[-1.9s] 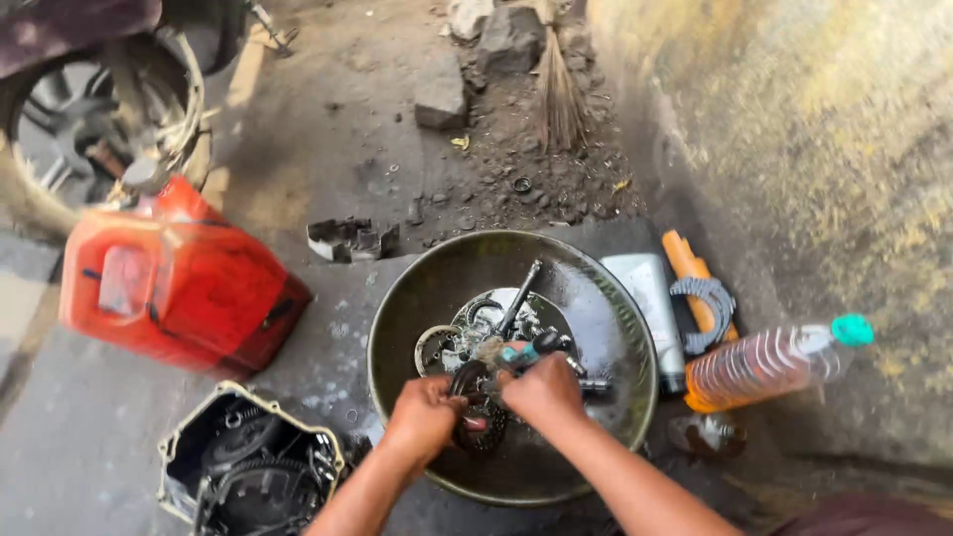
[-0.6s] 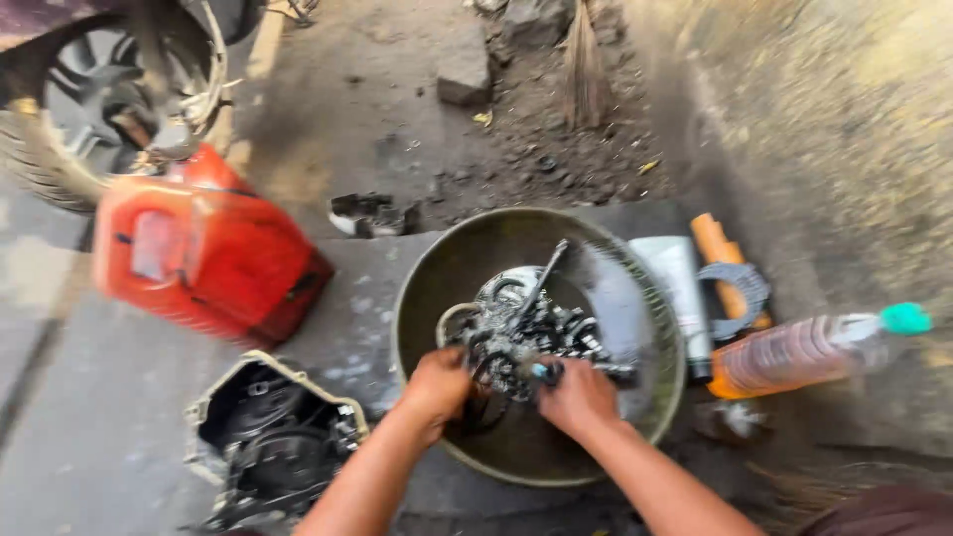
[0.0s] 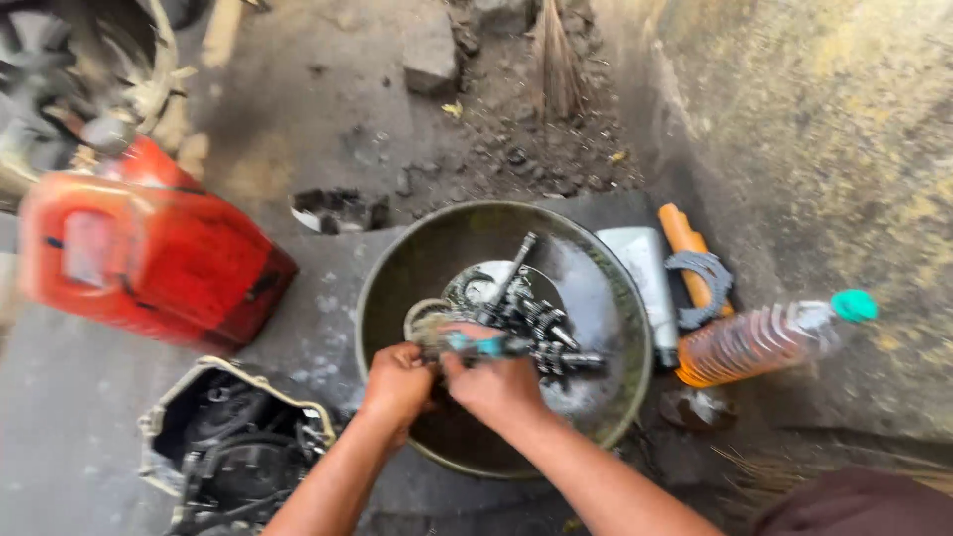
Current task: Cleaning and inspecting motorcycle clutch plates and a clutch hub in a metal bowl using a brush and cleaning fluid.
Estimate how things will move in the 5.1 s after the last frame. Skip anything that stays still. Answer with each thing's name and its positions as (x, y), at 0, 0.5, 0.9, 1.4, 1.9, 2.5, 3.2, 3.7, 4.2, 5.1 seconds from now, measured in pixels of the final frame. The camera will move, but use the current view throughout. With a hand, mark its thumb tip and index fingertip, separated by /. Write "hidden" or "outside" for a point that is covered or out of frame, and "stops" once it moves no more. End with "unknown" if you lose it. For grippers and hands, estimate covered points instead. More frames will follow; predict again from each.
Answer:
teal-handled cleaning brush: (468, 345) (461, 370) (509, 364) (516, 425) stops
stack of clutch plate rings: (444, 365) (435, 342) (450, 380) (448, 327) (448, 328) (431, 346) (471, 345) (473, 339) (485, 338) (499, 358)
small grimy cleaning fluid bottle: (700, 408) (700, 408) (700, 408) (690, 428) (670, 412) hidden outside outside outside outside
left hand: (444, 372)/(454, 366) (421, 351)/(430, 333) (423, 350)/(422, 333) (443, 328)/(437, 302) (457, 324)/(453, 319) (428, 335)/(440, 322) (441, 330)/(455, 320) (443, 323)/(450, 310) (456, 330)/(464, 310) (479, 347)/(484, 335)
right hand: (469, 350)/(466, 326) (444, 380)/(450, 354) (492, 374)/(497, 360) (710, 404)/(732, 378) (712, 392)/(736, 354) outside (532, 510)/(505, 438) (514, 483)/(501, 417) (520, 489)/(504, 414) (533, 455)/(525, 392)

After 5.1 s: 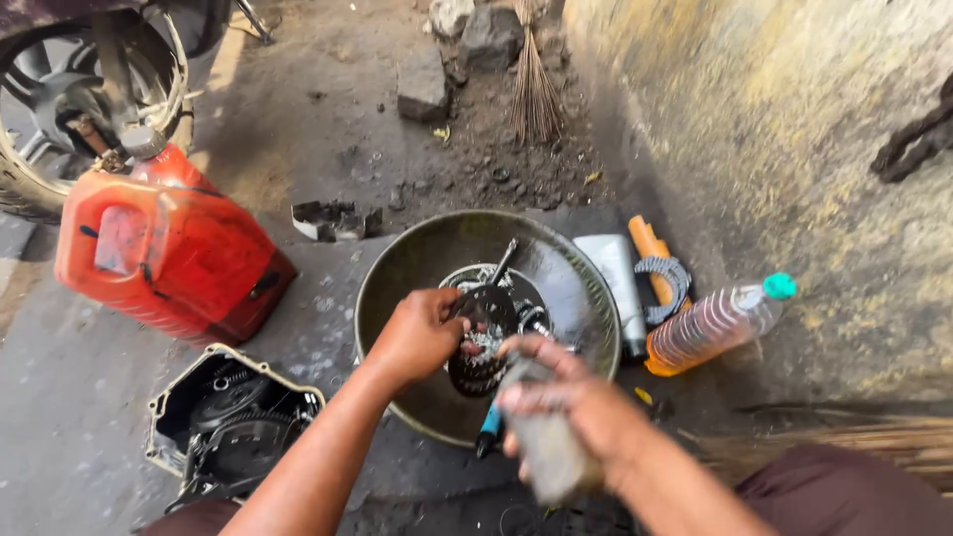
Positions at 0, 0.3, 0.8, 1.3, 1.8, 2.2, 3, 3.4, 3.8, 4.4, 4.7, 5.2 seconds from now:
stack of clutch plate rings: (482, 337) (476, 325) (464, 306) (509, 333) (463, 326) (456, 333) (444, 333) (451, 328) (464, 326) (471, 320) (466, 303) (470, 297)
small grimy cleaning fluid bottle: (542, 432) (566, 419) (522, 468) (551, 417) (588, 374) (659, 359) (533, 468) (519, 461) (537, 443) (573, 404) (568, 413) (540, 439)
left hand: (464, 325)/(469, 317) (453, 306)/(465, 286) (439, 285)/(450, 270) (490, 330)/(499, 320) (448, 331)/(465, 323) (433, 326)/(453, 312) (422, 324)/(433, 315) (426, 316)/(439, 305) (437, 316)/(450, 301) (444, 313)/(458, 299) (432, 296)/(443, 280) (438, 290)/(449, 274)
right hand: (510, 400)/(504, 356) (534, 385)/(528, 344) (494, 434)/(484, 378) (509, 406)/(501, 350) (545, 352)/(571, 290) (589, 338)/(643, 268) (494, 436)/(474, 388) (478, 445)/(466, 389) (496, 416)/(487, 363) (531, 374)/(524, 332) (529, 382)/(521, 340) (496, 414)/(486, 366)

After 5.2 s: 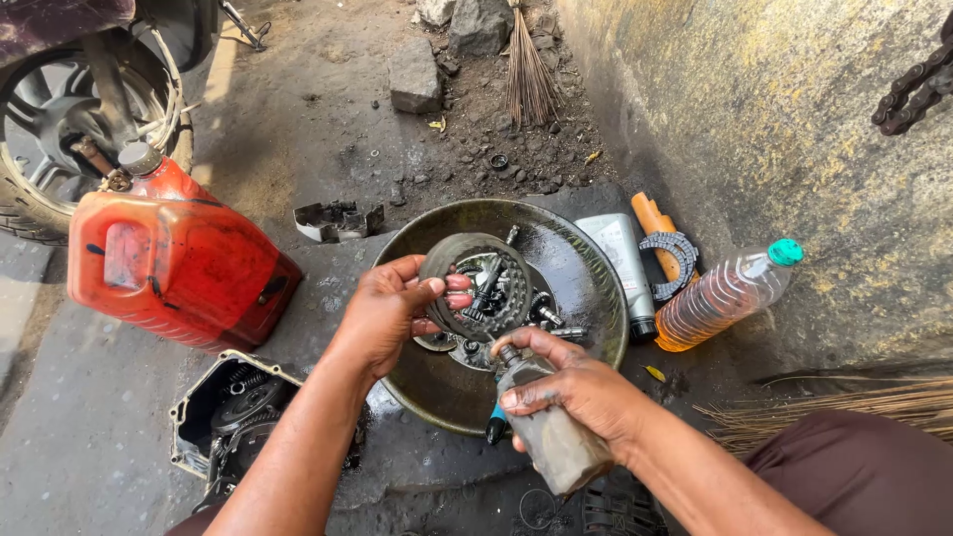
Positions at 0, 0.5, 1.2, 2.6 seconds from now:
stack of clutch plate rings: (475, 286) (520, 307) (475, 285) (448, 248)
small grimy cleaning fluid bottle: (549, 423) (539, 412) (666, 350) (693, 372)
left hand: (442, 281)/(452, 265) (500, 311)/(499, 298) (466, 277)/(470, 258) (399, 222)/(423, 228)
right hand: (507, 401)/(495, 354) (501, 387)/(497, 331) (660, 345)/(670, 299) (648, 282)/(672, 246)

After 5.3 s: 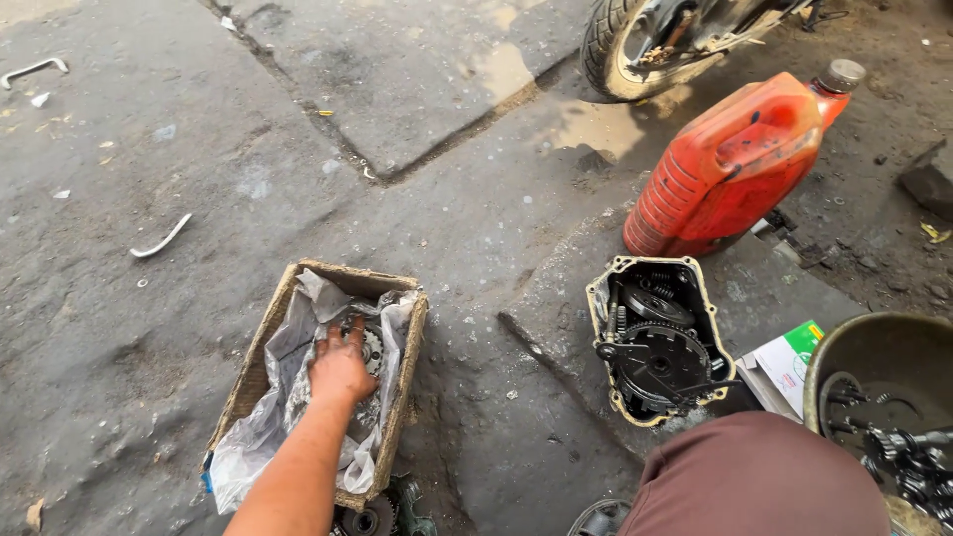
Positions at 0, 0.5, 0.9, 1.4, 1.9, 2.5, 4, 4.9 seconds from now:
teal-handled cleaning brush: outside outside outside outside (920, 510) outside (938, 533) outside
round metal clutch hub: (846, 405) (846, 405) (846, 405) (846, 405) (867, 416) (909, 471) (886, 442) (914, 481)

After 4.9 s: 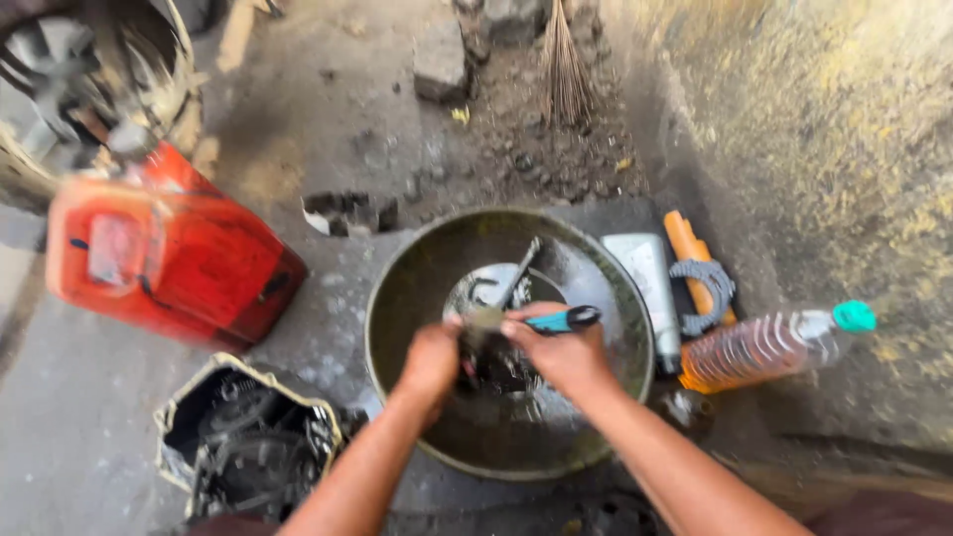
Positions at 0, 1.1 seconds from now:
round metal clutch hub: (479, 357) (454, 348)
left hand: (455, 318)/(470, 345) (430, 301)/(453, 311)

